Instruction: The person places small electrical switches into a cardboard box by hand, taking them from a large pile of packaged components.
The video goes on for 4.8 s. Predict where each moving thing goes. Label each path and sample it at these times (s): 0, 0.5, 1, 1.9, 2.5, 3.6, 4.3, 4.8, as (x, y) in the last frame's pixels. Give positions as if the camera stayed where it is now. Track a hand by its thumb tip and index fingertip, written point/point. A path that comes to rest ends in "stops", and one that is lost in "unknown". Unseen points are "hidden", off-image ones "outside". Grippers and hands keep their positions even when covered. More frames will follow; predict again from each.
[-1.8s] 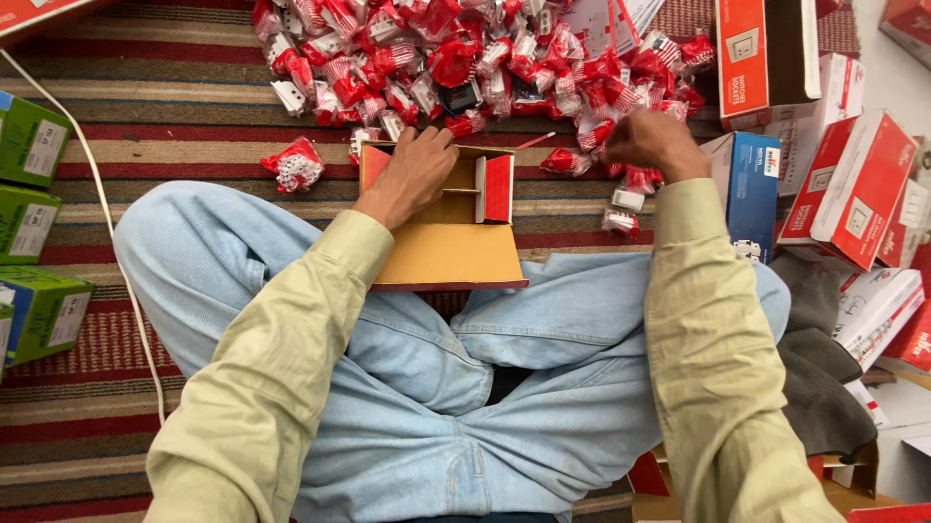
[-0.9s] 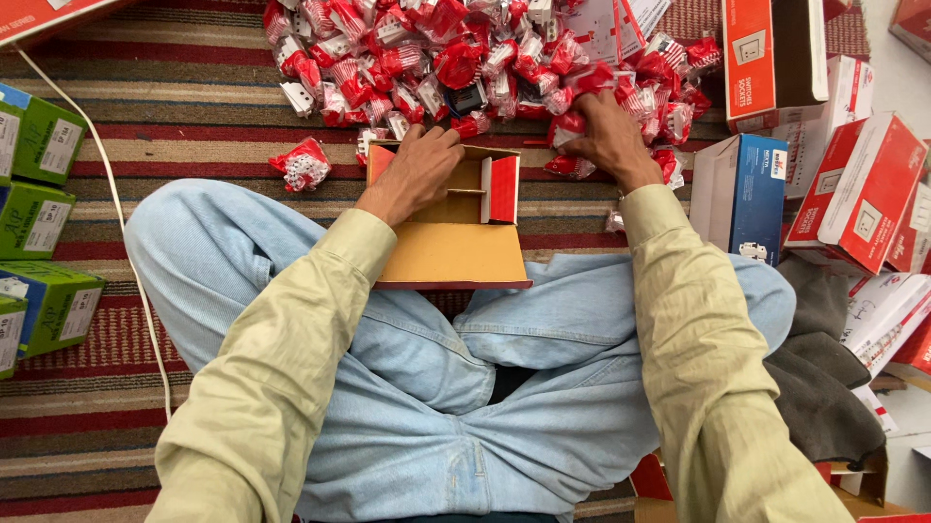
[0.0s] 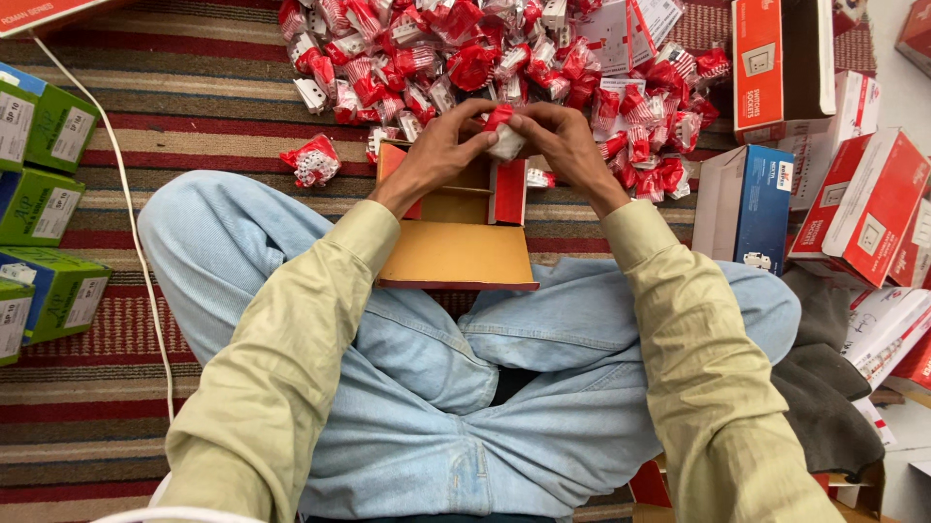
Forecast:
left hand: (494, 138)/(498, 106) (492, 122)/(499, 121) (457, 139)/(482, 139) (456, 142)/(479, 146) (461, 143)/(481, 149) (481, 114)/(487, 113) (483, 116)/(482, 127) (484, 121)/(485, 130)
right hand: (514, 120)/(505, 119) (510, 115)/(510, 123) (592, 105)/(605, 82) (570, 92)/(590, 39) (569, 91)/(576, 74) (478, 127)/(476, 129) (539, 191)/(529, 153) (608, 147)/(619, 139)

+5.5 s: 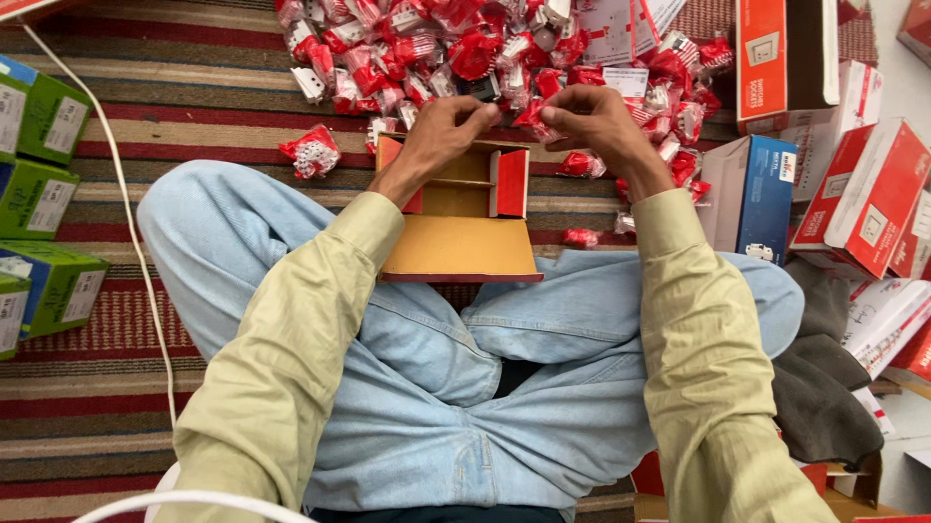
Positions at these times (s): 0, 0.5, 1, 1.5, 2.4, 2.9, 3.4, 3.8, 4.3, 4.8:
white switch in red wrapper: (541, 121) (500, 130) (496, 132) hidden hidden hidden hidden hidden hidden hidden
white switch in red wrapper: hidden hidden hidden (552, 90) (502, 109) (498, 111) hidden hidden hidden hidden
white wrapped switch: hidden hidden hidden hidden hidden hidden hidden (556, 13) (552, 69) (598, 174)
left hand: (497, 107)/(496, 118) (497, 110)/(485, 124) (499, 101)/(472, 128) (486, 103)/(482, 117) (491, 111)/(492, 93) (488, 95)/(495, 105) (488, 103)/(492, 108) (486, 97)/(491, 118) (485, 94)/(491, 114) (484, 106)/(488, 108)
right hand: (544, 113)/(545, 113) (492, 138)/(497, 109) (502, 114)/(499, 129) (566, 95)/(575, 76) (497, 134)/(513, 90) (493, 129)/(503, 99) (575, 113)/(588, 96) (554, 29)/outside (574, 53)/(562, 63) (564, 105)/(581, 98)

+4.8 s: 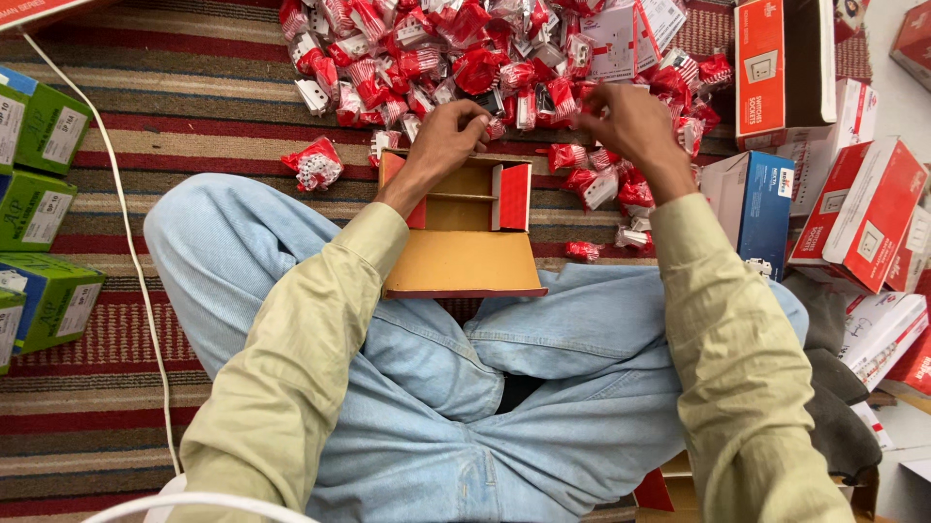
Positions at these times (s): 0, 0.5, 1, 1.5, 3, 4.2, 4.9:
white switch in red wrapper: hidden (524, 13) (576, 91) hidden hidden hidden hidden
white switch in clear wrapper: hidden hidden hidden hidden hidden (561, 43) (505, 119)
left hand: (487, 119)/(490, 121) (486, 121)/(490, 126) (492, 124)/(491, 128) (482, 158)/(484, 161) (472, 142)/(483, 95) (463, 141)/(488, 135) (496, 116)/(489, 115)
right hand: (566, 119)/(582, 112) (537, 34)/(547, 16) (585, 87)/(586, 83) (498, 93)/(505, 36) (541, 122)/(530, 98) (543, 55)/outside (507, 120)/(512, 110)

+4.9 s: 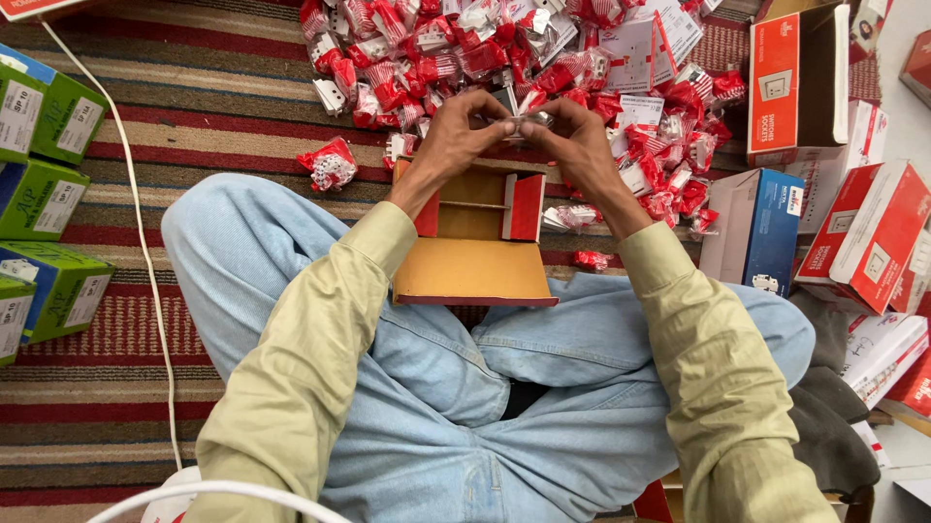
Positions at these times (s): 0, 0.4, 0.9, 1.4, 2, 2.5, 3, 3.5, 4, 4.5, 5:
white switch in clear wrapper: hidden hidden hidden hidden (559, 30) (525, 98) (511, 120) (514, 121) (577, 161) hidden hidden
left hand: (512, 124)/(504, 121) (510, 125)/(502, 112) (503, 133)/(499, 106) (509, 139)/(500, 111) (465, 148)/(483, 144) (499, 87)/(497, 60) (517, 133)/(507, 99) (507, 133)/(513, 96) (507, 144)/(502, 126) (496, 141)/(499, 135) (518, 120)/(522, 112)
right hand: (523, 128)/(528, 118) (517, 132)/(522, 116) (511, 153)/(513, 108) (513, 150)/(513, 107) (543, 41)/(562, 14) (524, 110)/(543, 88) (513, 139)/(522, 109) (511, 140)/(525, 110) (581, 166)/(579, 143) (466, 51)/outside (515, 114)/(538, 82)

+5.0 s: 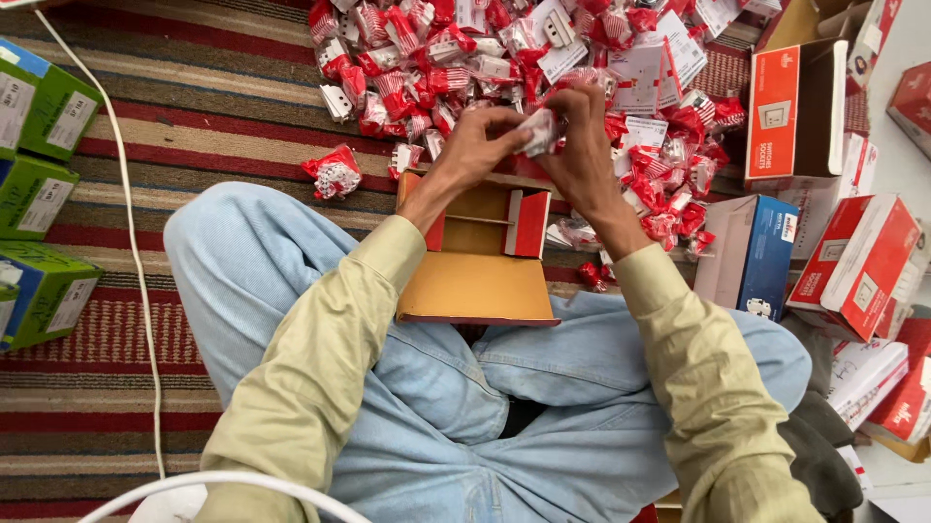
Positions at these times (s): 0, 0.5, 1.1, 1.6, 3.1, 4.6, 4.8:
open red cardboard box: (474, 248) (474, 248) (474, 248) (474, 248) (474, 248) (520, 211) (522, 211)
white switch in red wrapper: (538, 132) (532, 139) (574, 157) hidden hidden hidden hidden
left hand: (527, 137)/(531, 128) (527, 137)/(526, 125) (524, 124)/(516, 129) (497, 168)/(494, 170) (535, 96)/(524, 73) (528, 162)/(542, 135) (532, 160)/(547, 135)
right hand: (526, 130)/(552, 101) (543, 142)/(549, 129) (586, 154)/(583, 138) (460, 27)/outside (538, 107)/(570, 52) (598, 149)/(598, 157) (595, 143)/(594, 154)

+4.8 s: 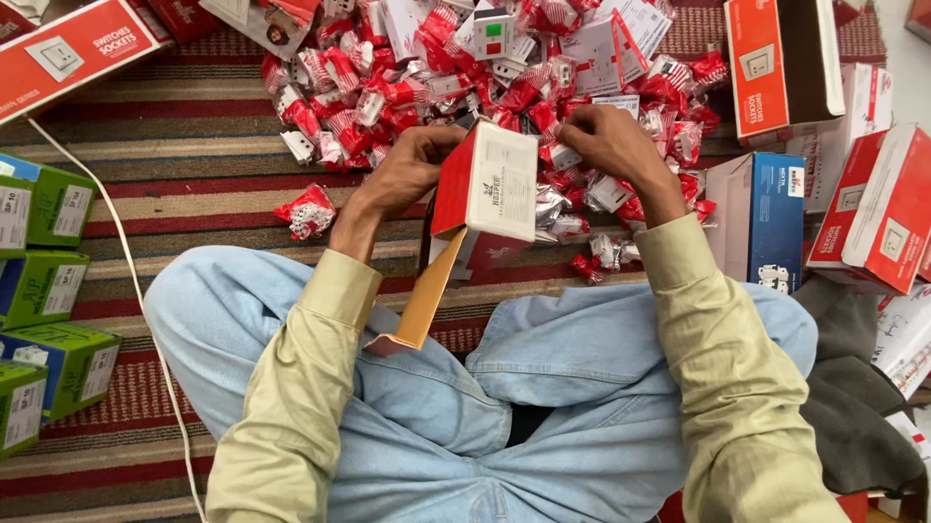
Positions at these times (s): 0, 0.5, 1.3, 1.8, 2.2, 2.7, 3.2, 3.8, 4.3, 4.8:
open red cardboard box: (465, 222) (443, 257) (441, 263) (443, 265) (451, 276) (454, 266) (457, 260) (451, 264) (451, 264) (459, 261)
white switch in red wrapper: hidden hidden hidden hidden hidden outside (519, 130) (473, 158) (468, 160) (444, 194)
switch block with green and red buttons: (493, 33) (493, 33) (467, 151) (479, 127) stops
left hand: (477, 166)/(489, 138) (449, 204)/(468, 193) (477, 181)/(458, 200) (467, 185)/(449, 206) (489, 208)/(458, 220) (462, 198)/(464, 199) (479, 187)/(476, 186) (477, 160)/(473, 149) (471, 147)/(467, 150) (422, 233)/(392, 202)
right hand: (553, 132)/(557, 143) (574, 128)/(588, 127) (466, 110)/(466, 71) (536, 131)/(551, 122) outside outside (521, 112)/(498, 97) (479, 157)/(471, 148) (472, 147)/(456, 149) (448, 211)/(443, 184)

